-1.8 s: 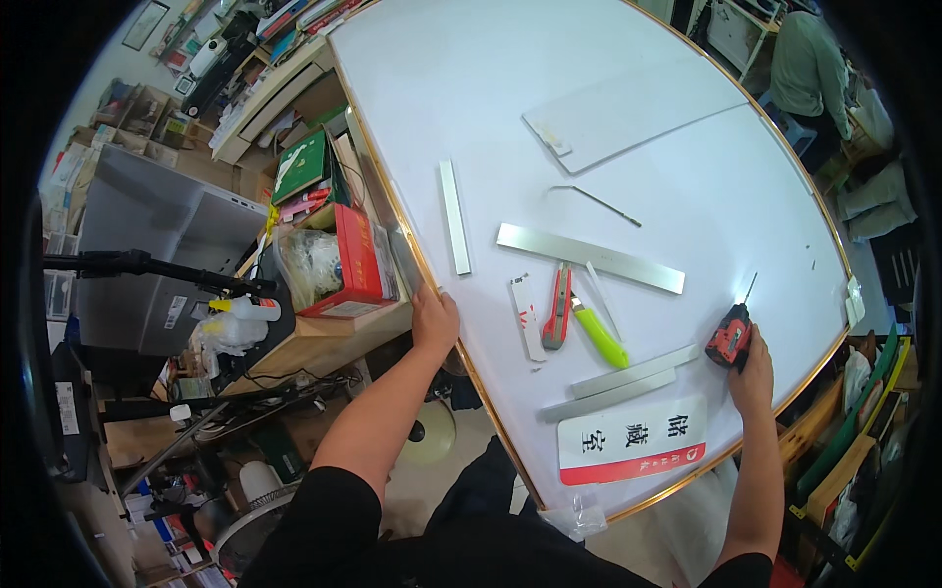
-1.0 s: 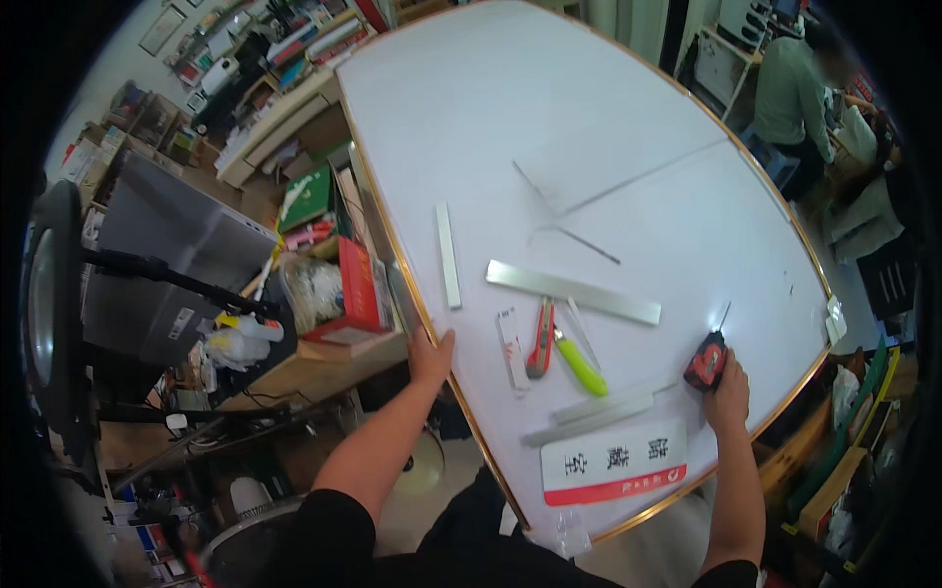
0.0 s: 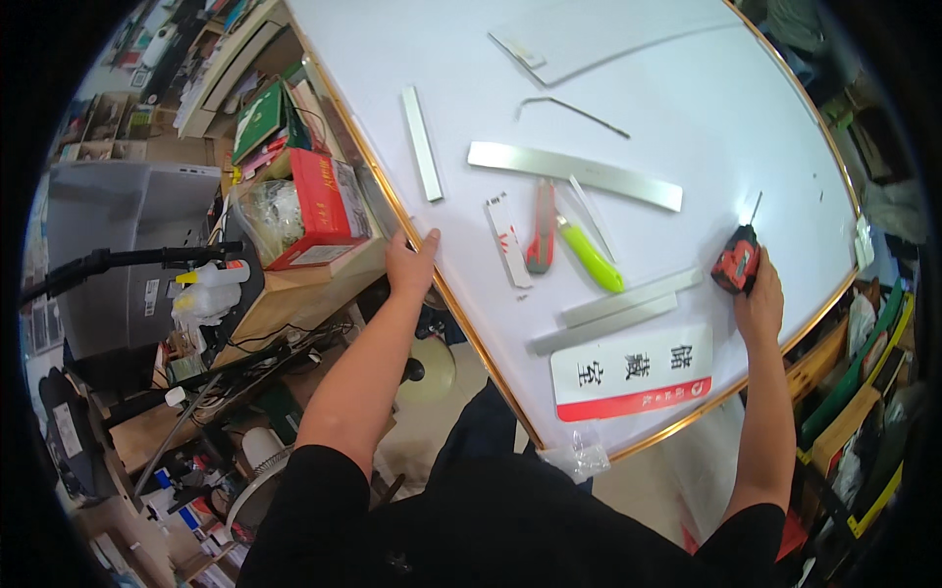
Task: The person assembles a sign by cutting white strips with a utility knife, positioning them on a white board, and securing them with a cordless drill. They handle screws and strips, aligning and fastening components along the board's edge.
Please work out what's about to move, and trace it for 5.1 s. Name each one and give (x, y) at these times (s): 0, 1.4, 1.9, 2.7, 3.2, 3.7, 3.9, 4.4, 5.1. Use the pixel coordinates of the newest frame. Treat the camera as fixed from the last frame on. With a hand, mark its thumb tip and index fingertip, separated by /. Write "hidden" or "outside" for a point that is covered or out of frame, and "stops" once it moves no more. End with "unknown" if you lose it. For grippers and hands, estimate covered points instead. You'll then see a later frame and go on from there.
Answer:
red and black cordless drill: (737, 263) (338, 132) (330, 136) (327, 142) (322, 139) (324, 142) (329, 139) (461, 123) (748, 235)
left hand: (436, 233)/(417, 226) (448, 236)/(413, 219) (439, 220)/(392, 189) (431, 212)/(395, 183) (430, 214)/(395, 186) (429, 213)/(394, 183) (428, 213)/(393, 186) (394, 171)/(369, 158) (374, 160)/(370, 163)
right hand: (750, 285)/(765, 245) (355, 161)/(371, 142) (360, 162)/(369, 145) (360, 162)/(370, 150) (357, 159)/(366, 150) (358, 162)/(367, 151) (361, 164)/(372, 151) (463, 171)/(485, 163) (755, 267)/(772, 226)

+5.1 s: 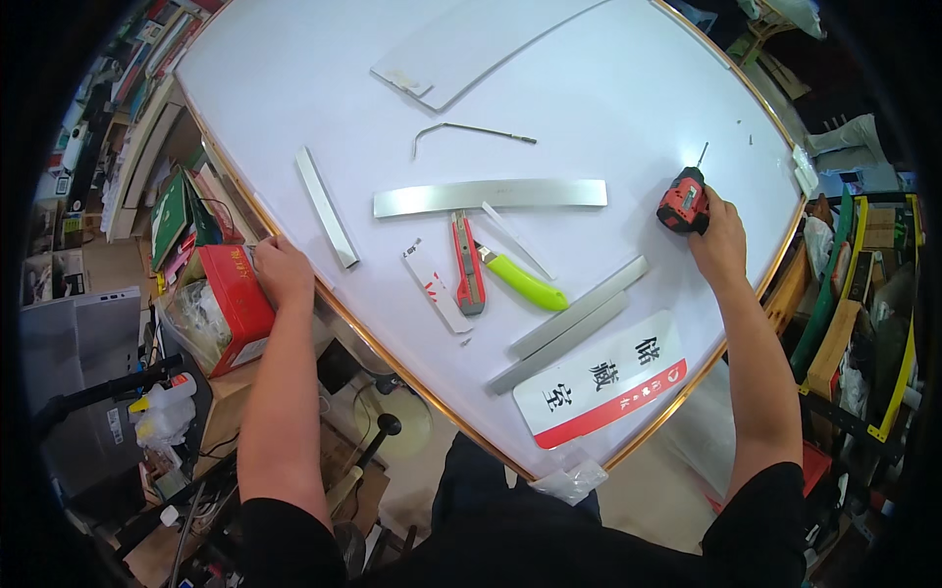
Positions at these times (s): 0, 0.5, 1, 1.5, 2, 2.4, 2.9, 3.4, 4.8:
long plain white strip: hidden hidden hidden (296, 238) (298, 242) (294, 236) (296, 240) (305, 235) (320, 240)
left hand: (286, 235)/(283, 238) (315, 249)/(302, 236) (351, 297)/(301, 273) (355, 300)/(314, 268) stops
right hand: (700, 235)/(708, 188) (704, 236)/(707, 191) (357, 284)/(343, 263) (352, 284)/(324, 261) (356, 286)/(332, 268) (347, 284)/(323, 262) (351, 285)/(327, 263) (261, 192)/(256, 174) (272, 183)/(264, 171)

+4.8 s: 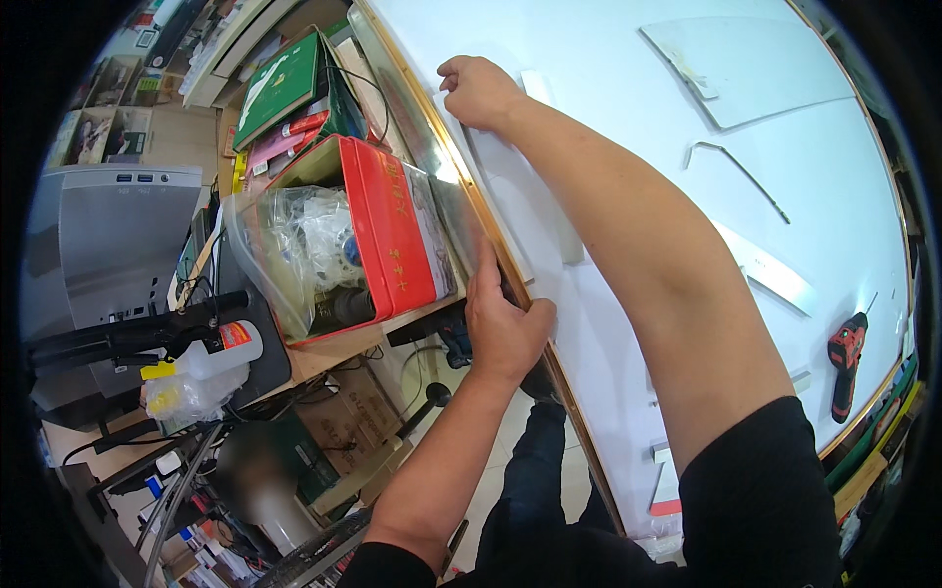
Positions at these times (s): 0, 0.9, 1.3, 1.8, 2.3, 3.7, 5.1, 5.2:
small metal hex key: (698, 144) (698, 144) (698, 144) (698, 144) (698, 144) (698, 144) (506, 210) (504, 210)
left hand: (538, 297)/(483, 237) (535, 297)/(485, 236) (525, 295)/(482, 231) (533, 298)/(489, 230) (534, 295)/(493, 230) (523, 262)/(510, 244) (520, 278)/(491, 265) (521, 278)/(492, 264)
right hand: (453, 94)/(441, 74) (449, 113)/(435, 80) (451, 129)/(421, 94) (457, 124)/(424, 96) (494, 183)/(501, 200) (477, 205)/(475, 195) (543, 209)/(541, 211) (542, 210)/(541, 213)

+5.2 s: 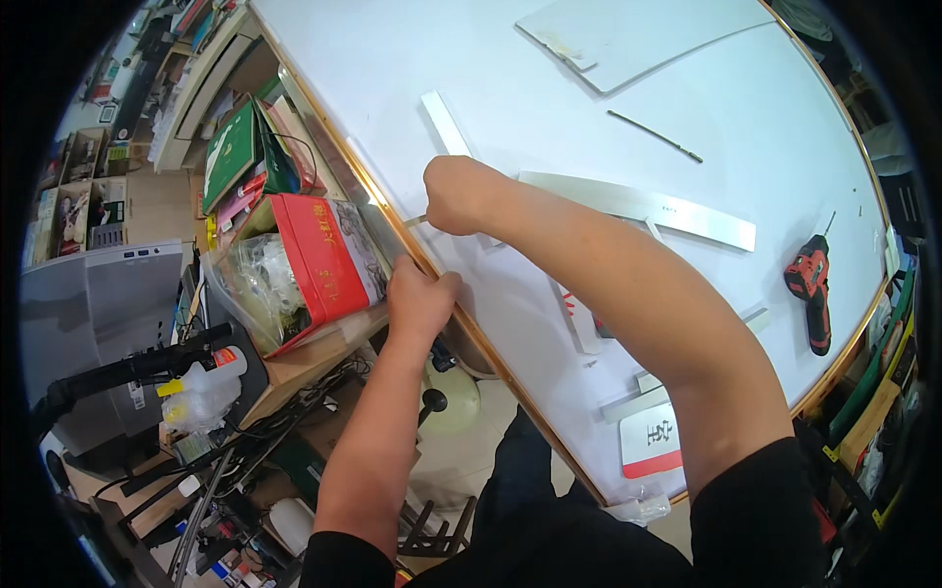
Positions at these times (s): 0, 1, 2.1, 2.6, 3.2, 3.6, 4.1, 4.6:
small metal hex key: (417, 220) (424, 227) (406, 204) (406, 202) (402, 200) (401, 203) (409, 200) (418, 195)
right hand: (448, 213)/(451, 215) (434, 228)/(439, 219) (416, 200)/(423, 194) (426, 195)/(422, 196) (423, 195)/(423, 195) (425, 193)/(422, 194) (417, 197)/(428, 185) (428, 195)/(440, 187)

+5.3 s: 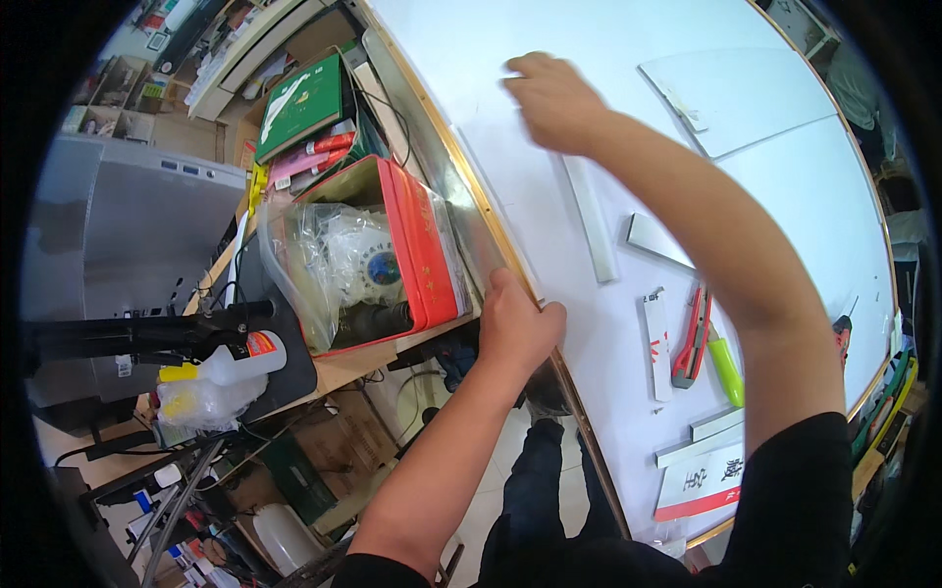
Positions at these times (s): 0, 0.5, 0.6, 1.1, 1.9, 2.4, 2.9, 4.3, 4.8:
small metal hex key: (528, 134) (539, 83) stops
narrow aluminium strip: (584, 203) (584, 203) (584, 203) (584, 203) (713, 312) (804, 271) stops
white strip with red print: (656, 347) (656, 347) (656, 347) (656, 347) (656, 347) (656, 347) (648, 335) (713, 460) (801, 491)
long plain white strip: (499, 213) (488, 212) (488, 210) (496, 212) (477, 199) (477, 199) hidden hidden hidden
left hand: (545, 301)/(513, 285) (538, 300)/(509, 279) (538, 300)/(509, 280) (540, 301)/(509, 282) (540, 301)/(501, 285) (528, 294)/(507, 289) (534, 326)/(510, 314) (541, 388)/(558, 383) (583, 434)/(579, 423)
right hand: (527, 99)/(510, 82) (461, 131)/(440, 116) (464, 127)/(444, 109) (488, 124)/(473, 104) (697, 376)/(711, 347) (724, 362)/(731, 349) (645, 380)/(652, 346) (691, 500)/(713, 463) (778, 499)/(783, 492)

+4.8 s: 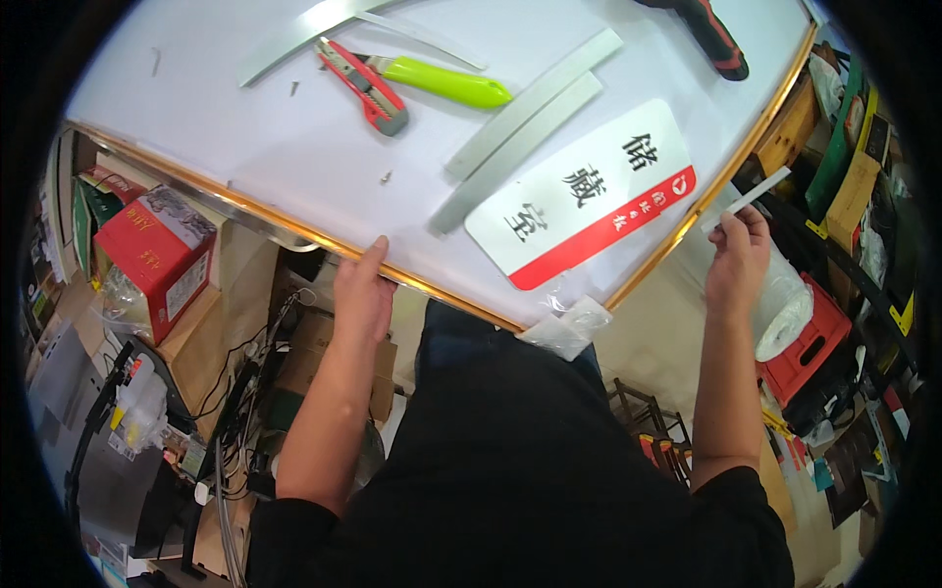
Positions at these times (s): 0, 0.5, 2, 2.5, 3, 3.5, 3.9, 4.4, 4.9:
white strip with red print: (751, 196) (728, 180) (284, 193) (275, 193) (281, 196) (272, 193) (282, 193) (278, 196) (271, 197)
left hand: (371, 243)/(379, 232) (381, 243)/(382, 222) (320, 212)/(314, 207) (299, 197)/(317, 211) (295, 182)/(315, 200) (294, 185)/(312, 201) (291, 195)/(305, 216) (289, 196)/(300, 218) (273, 203)/(295, 209)
right hand: (724, 214)/(730, 202) (722, 190)/(713, 172) (322, 205)/(330, 179) (319, 205)/(332, 196) (324, 205)/(327, 196) (320, 206)/(327, 196) (318, 208)/(325, 202) stops

